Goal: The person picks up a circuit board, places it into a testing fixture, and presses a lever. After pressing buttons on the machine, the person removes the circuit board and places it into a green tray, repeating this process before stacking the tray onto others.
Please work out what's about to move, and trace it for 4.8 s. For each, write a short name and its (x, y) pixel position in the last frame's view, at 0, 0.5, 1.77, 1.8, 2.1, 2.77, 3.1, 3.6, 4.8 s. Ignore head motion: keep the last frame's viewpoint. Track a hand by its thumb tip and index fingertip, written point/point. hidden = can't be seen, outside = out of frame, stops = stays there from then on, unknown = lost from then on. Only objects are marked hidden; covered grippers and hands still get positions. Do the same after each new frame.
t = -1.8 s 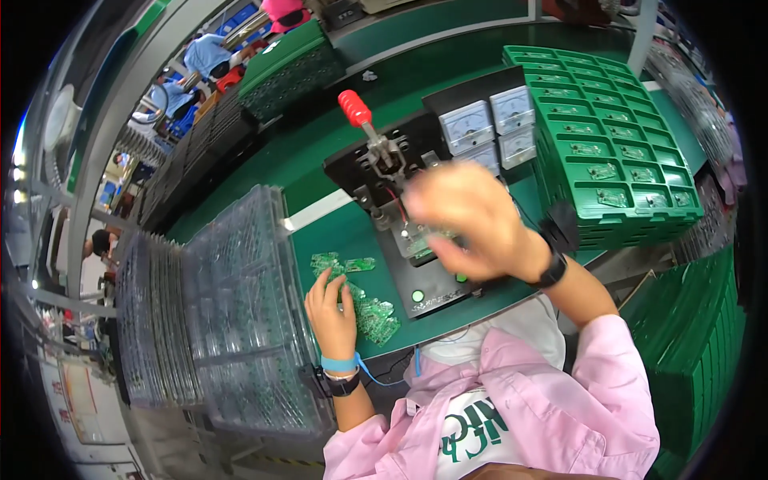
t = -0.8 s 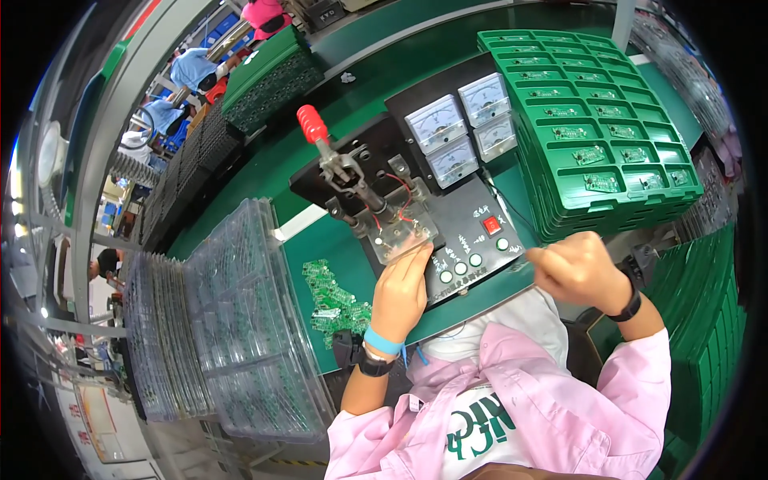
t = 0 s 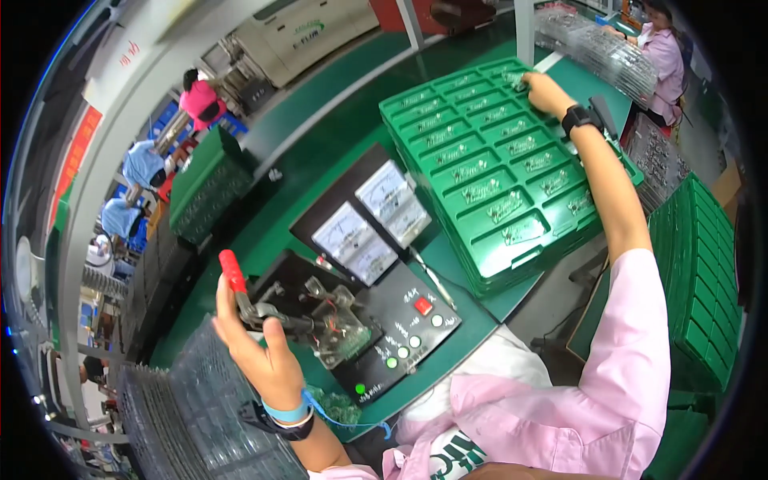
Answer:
red-handled clamp lever: (233, 271) (309, 359) (325, 365) (324, 365) (326, 348) (326, 348) (331, 344) (227, 277) (227, 277)
small green circuit board: (352, 344) (352, 344) (352, 344) (352, 344) (352, 344) (352, 344) (352, 344) (352, 344) (537, 100)
left hand: (277, 312)/(221, 286) (363, 385)/(319, 374) (357, 373)/(330, 364) (356, 372)/(330, 363) (367, 363)/(333, 351) (389, 355)/(348, 338) (387, 354)/(343, 333) (325, 390)/(304, 378) (359, 370)/(363, 351)
right hand: (532, 82)/(523, 76) (523, 85)/(518, 81) (510, 62)/(499, 58) (509, 54)/(497, 47) (480, 227)/(445, 220) (420, 361)/(407, 349) (400, 366)/(396, 350) (323, 352)/(287, 336) (548, 104)/(536, 96)

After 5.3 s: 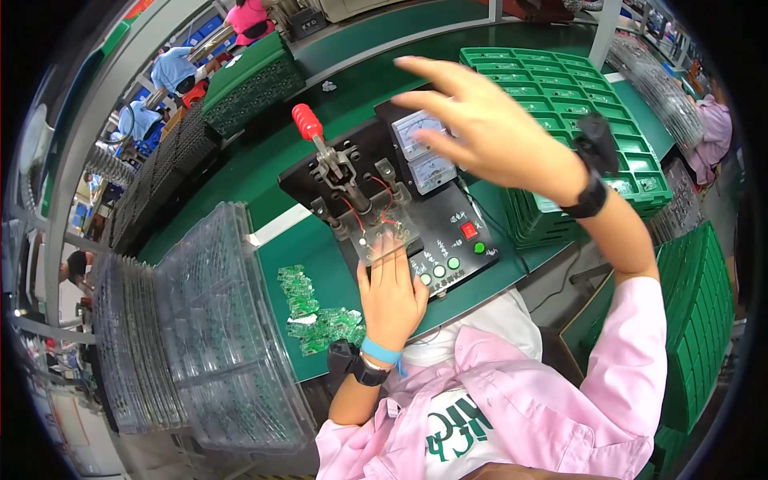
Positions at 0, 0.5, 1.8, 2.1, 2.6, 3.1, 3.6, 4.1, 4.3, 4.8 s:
red-handled clamp lever: (307, 121) (310, 116) (374, 233) (374, 233) (366, 241) (310, 119) stops
small green circuit board: (391, 246) (394, 250) hidden hidden hidden (385, 252) (396, 252) (487, 265) (537, 252) (614, 119)
left hand: (415, 276)/(396, 242) (445, 280)/(402, 243) (393, 278)/(362, 252) (397, 276)/(365, 252) (397, 280)/(365, 248) (324, 315)/(310, 300) (345, 321)/(342, 304) (394, 266)/(401, 248) (414, 273)/(407, 249) (438, 291)/(407, 249)
right hand: (426, 133)/(405, 96) (308, 136)/(311, 107) (464, 291)/(449, 265) (456, 306)/(441, 282) (444, 302)/(434, 284) (356, 201)/(337, 156) (413, 264)/(408, 256) (505, 265)/(501, 262) (556, 248)/(551, 243) (619, 118)/(616, 107)

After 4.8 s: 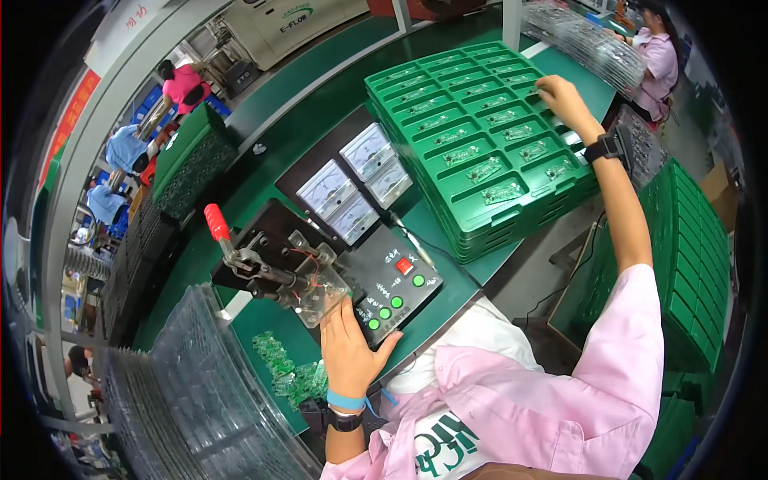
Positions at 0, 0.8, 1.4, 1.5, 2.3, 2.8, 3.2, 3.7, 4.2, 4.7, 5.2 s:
red-handled clamp lever: (216, 222) (216, 222) (216, 222) (216, 222) (216, 222) (216, 222) (216, 222) (216, 222) (215, 224) (301, 306) (301, 306)
small green circuit board: (336, 306) hidden hidden hidden (326, 313) (342, 302) (401, 295) (574, 132) (553, 121) stops
small green circuit board: hidden hidden hidden hidden hidden (328, 359) (339, 297) (336, 301) stops
left hand: (393, 328)/(351, 298) (348, 339)/(312, 323) (337, 325)/(304, 314) (345, 321)/(314, 309) (325, 386)/(311, 374) (324, 369)/(318, 360) (352, 313)/(346, 297) (384, 313)/(343, 296) (274, 244)/(224, 228) (333, 337)/(310, 322) (347, 327)/(308, 316)
right hand: (541, 90)/(536, 80) (450, 304)/(425, 285) (410, 338)/(387, 324) (408, 337)/(388, 323) (361, 333)/(331, 332) (363, 308)/(341, 294) (427, 285)/(413, 280) (577, 120)/(572, 111) (504, 174)/(492, 163) (414, 320)/(393, 305) (410, 329)/(391, 320)

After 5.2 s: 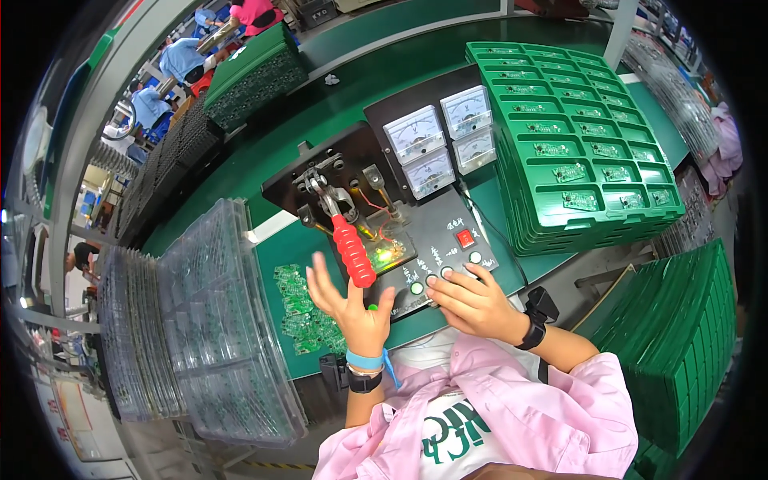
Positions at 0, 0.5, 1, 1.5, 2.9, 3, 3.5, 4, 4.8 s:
red-handled clamp lever: (353, 252) (275, 107) (292, 125) (292, 125) (353, 242) (358, 244) (358, 244) (283, 110) (285, 134)
small green circuit board: (385, 260) (385, 260) (389, 258) (451, 273) hidden hidden hidden hidden hidden
small green circuit board: hidden hidden (350, 328) (384, 255) hidden hidden hidden (388, 259) (383, 261)
left hand: (388, 285)/(351, 262) (361, 297)/(333, 287) (355, 337)/(350, 329) (393, 268)/(392, 255) (370, 277)/(338, 252) (376, 280)/(343, 254) (389, 285)/(361, 257) (356, 308)/(330, 292) (334, 311)/(330, 295)
right hand: (446, 305)/(433, 291) (298, 228)/(253, 191) (414, 270)/(398, 255) (477, 274)/(468, 266) (520, 274)/(505, 261) (484, 291)/(466, 279) (443, 312)/(428, 294) (288, 187)/(257, 139) (397, 276)/(402, 270)

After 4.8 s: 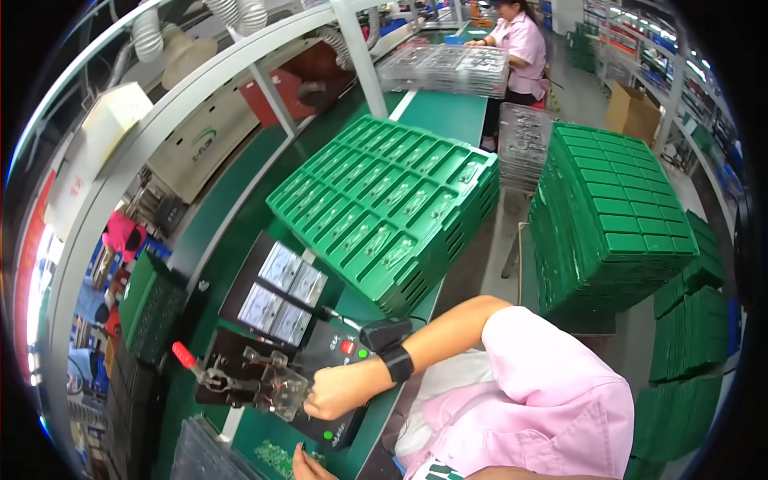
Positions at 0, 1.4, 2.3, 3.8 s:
small green circuit board: (307, 398) (444, 172) hidden hidden
small green circuit board: (313, 457) (305, 394) stops
left hand: (311, 453)/(300, 444) (281, 403)/(249, 389) (310, 416)/(282, 411) (341, 420)/(306, 422)
right hand: (326, 401)/(325, 396) (445, 184)/(444, 176) (392, 364)/(372, 368) (469, 271)/(466, 249)

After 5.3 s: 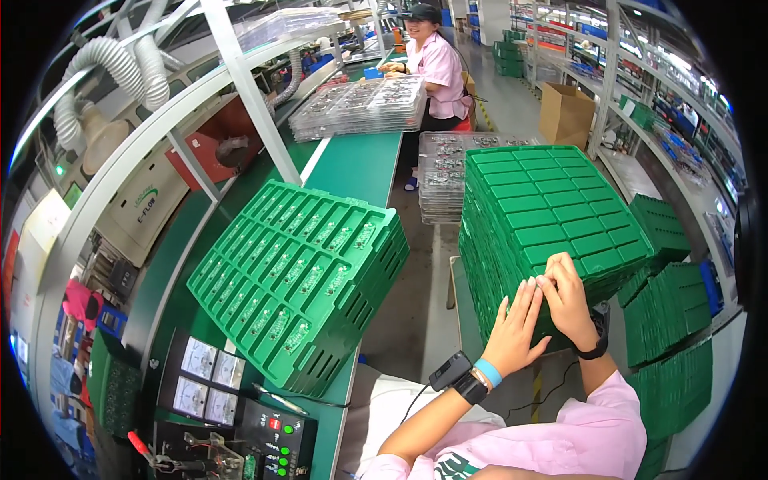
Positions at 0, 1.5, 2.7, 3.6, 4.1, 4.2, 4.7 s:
red-handled clamp lever: (138, 444) (138, 444) (138, 444) (138, 444) (138, 444) (138, 444) (195, 479)
small green circuit board: (250, 467) (250, 467) (250, 467) (293, 343) (297, 339) stops
small green circuit board: hidden hidden outside (258, 463) (256, 466) (255, 469) outside
green plastic compartment tray: (558, 204) (320, 238) (277, 262) stops
left hand: (547, 336)/(538, 287) outside outside (283, 466)/(260, 458) (312, 464)/(261, 459) (314, 470)/(265, 463) (211, 461)/(175, 454)
right hand: (544, 276)/(552, 280) (404, 195)/(404, 193) (286, 456)/(272, 456) (313, 324)/(299, 321) (319, 331)/(306, 321) (318, 334)/(305, 323) (316, 335)/(300, 323)

